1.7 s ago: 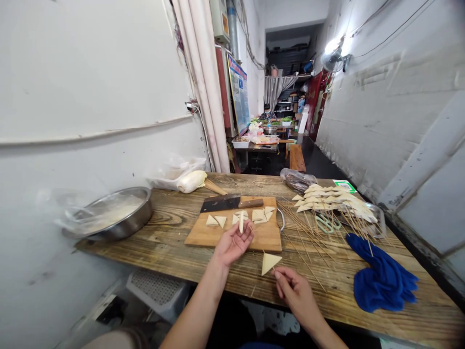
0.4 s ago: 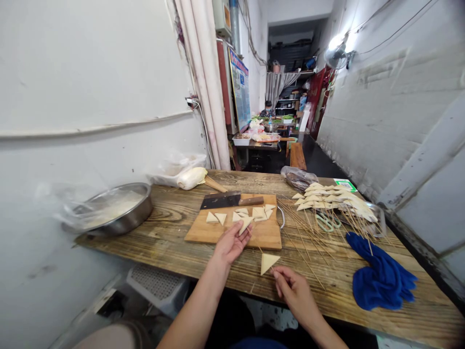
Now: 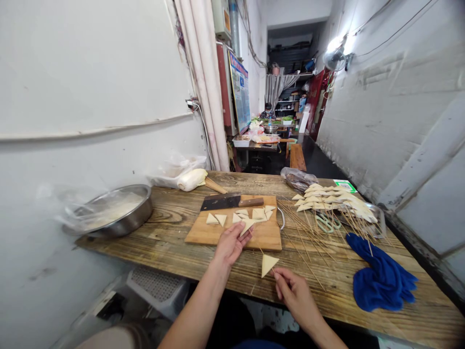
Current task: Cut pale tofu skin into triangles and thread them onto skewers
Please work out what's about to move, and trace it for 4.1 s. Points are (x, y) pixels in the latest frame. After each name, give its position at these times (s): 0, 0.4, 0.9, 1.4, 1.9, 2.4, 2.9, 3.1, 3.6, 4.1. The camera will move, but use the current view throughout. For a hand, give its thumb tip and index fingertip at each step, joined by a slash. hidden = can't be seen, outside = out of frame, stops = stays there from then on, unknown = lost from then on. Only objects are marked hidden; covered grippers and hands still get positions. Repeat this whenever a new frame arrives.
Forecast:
bamboo skewer with tofu triangle: (268, 263) (268, 262) (267, 259) (267, 258) (268, 253) (274, 250) stops
pale tofu skin triangle: (248, 224) (252, 226) (252, 226) (254, 228) (261, 235) (269, 237) stops
left hand: (244, 224)/(244, 222) (249, 225)/(249, 223) (250, 223)/(250, 223) (252, 225)/(252, 225) (259, 230)/(260, 231) (237, 222)/(236, 216) (242, 220)/(235, 220) (238, 227)/(235, 223) (240, 228)/(239, 226) (236, 217)/(238, 214)
right hand: (274, 273)/(268, 274) (274, 271)/(266, 271) (273, 270)/(265, 269) (272, 270)/(266, 268) (272, 266)/(266, 264) (277, 260)/(273, 259) (279, 260)/(275, 261) stops

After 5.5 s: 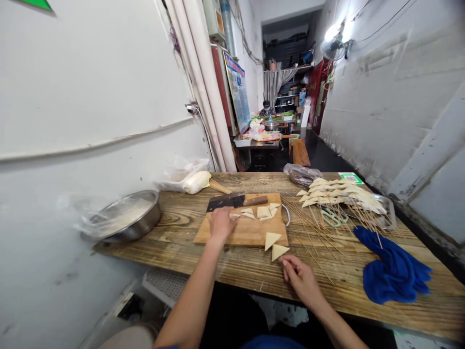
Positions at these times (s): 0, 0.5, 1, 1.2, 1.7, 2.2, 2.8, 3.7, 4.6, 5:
pale tofu skin triangle: (234, 215) (235, 216) (248, 221) (250, 222) (251, 224) (251, 224) (250, 223) (254, 223) (257, 226) (259, 227)
left hand: (236, 217)/(236, 211) (235, 220)/(234, 215) (248, 222)/(248, 216) (247, 222)/(249, 219) (247, 222)/(251, 220) (248, 222)/(251, 219) (248, 220)/(251, 219) (252, 223)/(254, 219) (255, 225)/(258, 221) (258, 226)/(260, 222)

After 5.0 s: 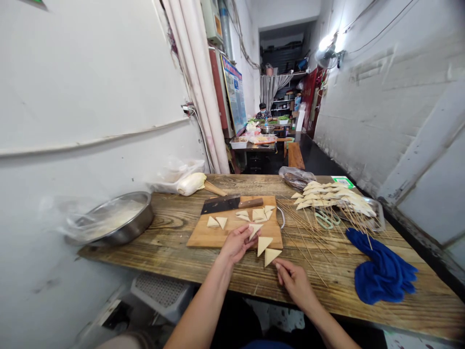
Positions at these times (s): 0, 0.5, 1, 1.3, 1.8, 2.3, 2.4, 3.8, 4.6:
bamboo skewer with tofu triangle: (271, 255) (272, 252) (274, 252) (273, 253) (273, 253) (273, 253) (273, 253) (281, 247) (319, 188)
pale tofu skin triangle: (264, 243) (264, 241) (266, 240) (266, 241) (267, 241) (266, 241) (266, 242) (274, 236) hidden
pale tofu skin triangle: (254, 229) (258, 233) (261, 231) (261, 230) (261, 229) (260, 229) (260, 229) (267, 225) hidden
left hand: (253, 228)/(255, 224) (257, 231)/(259, 228) (257, 230)/(258, 229) (265, 233)/(264, 232) (262, 231)/(262, 230) (260, 230)/(260, 229) (260, 229)/(260, 229) (283, 250)/(280, 250) (252, 242)/(253, 239)
right hand: (276, 264)/(270, 263) (277, 262)/(271, 261) (278, 261)/(272, 261) (278, 262)/(271, 261) (278, 263)/(271, 262) (279, 264)/(270, 264) (278, 263)/(270, 263) (283, 259)/(277, 263) (324, 193)/(323, 193)

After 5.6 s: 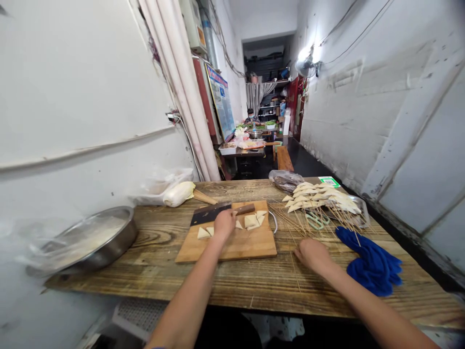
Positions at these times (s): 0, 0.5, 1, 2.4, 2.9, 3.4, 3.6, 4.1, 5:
thin bamboo skewer: (296, 267) (294, 247) (292, 224) (258, 244) (258, 241) (252, 243) stops
left hand: (235, 214)/(237, 215) (245, 231)/(240, 228) (241, 229)/(240, 223) (235, 232)/(238, 214) (234, 226)/(234, 227) (234, 225)/(233, 225) (235, 225)/(235, 224) stops

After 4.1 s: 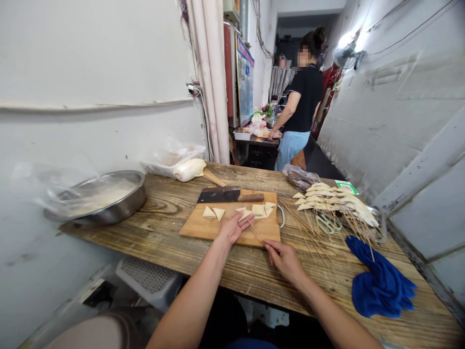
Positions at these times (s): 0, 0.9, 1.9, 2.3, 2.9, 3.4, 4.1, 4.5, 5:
thin bamboo skewer: (258, 236) (257, 236) (256, 237) (257, 237) (254, 236) (254, 236) (265, 235) stops
pale tofu skin triangle: (246, 214) (246, 215) (247, 214) (248, 215) (246, 215) (248, 216) (263, 227) stops
left hand: (243, 213)/(243, 212) (245, 214)/(244, 213) (246, 214)/(245, 214) (246, 215)/(246, 215) (244, 213)/(245, 212) (246, 212)/(247, 212) (262, 222)/(264, 224) (249, 214)/(245, 212) (247, 219)/(246, 213)
right hand: (267, 245)/(261, 241) (265, 245)/(259, 242) (261, 242)/(257, 247) (261, 242)/(258, 247) (258, 241)/(256, 247) (258, 241)/(255, 247) (265, 233)/(262, 241) stops

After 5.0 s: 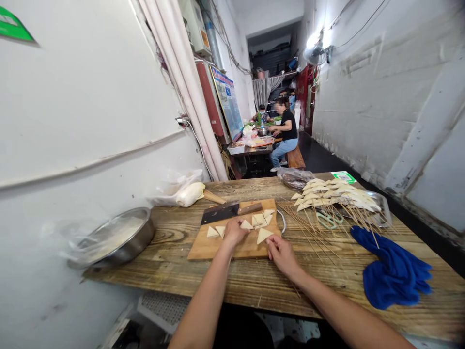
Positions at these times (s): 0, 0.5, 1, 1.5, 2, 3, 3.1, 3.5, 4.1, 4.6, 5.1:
thin bamboo skewer: (267, 242) (266, 246) (263, 253) (261, 252) (262, 252) (263, 249) (264, 248) (266, 241) (265, 241) (263, 244) (275, 233)
pale tofu skin triangle: (263, 235) (261, 238) (258, 247) (258, 246) (258, 246) (259, 243) (260, 242) (265, 233) (264, 234) (259, 236) (272, 225)
pale tofu skin triangle: (246, 225) (245, 226) (240, 226) (242, 227) (245, 227) (251, 229) (254, 231) (257, 225) (254, 223) (252, 225) (259, 220)
left hand: (249, 231)/(246, 225) (243, 224)/(242, 224) (237, 223)/(237, 223) (239, 224)/(239, 224) (241, 225)/(242, 225) (250, 226)/(249, 227) (252, 226)/(252, 228) (264, 231)/(264, 231) (261, 229)/(261, 228) (250, 218)/(252, 217) (250, 217)/(249, 212)
right hand: (267, 240)/(266, 247) (266, 244)/(265, 252) (263, 251)/(261, 259) (262, 251)/(261, 260) (262, 250)/(262, 260) (263, 248)/(263, 257) (264, 247)/(263, 256) (267, 242)/(263, 246) (267, 245)/(260, 246) (266, 247)/(261, 252) (274, 236)/(270, 238)

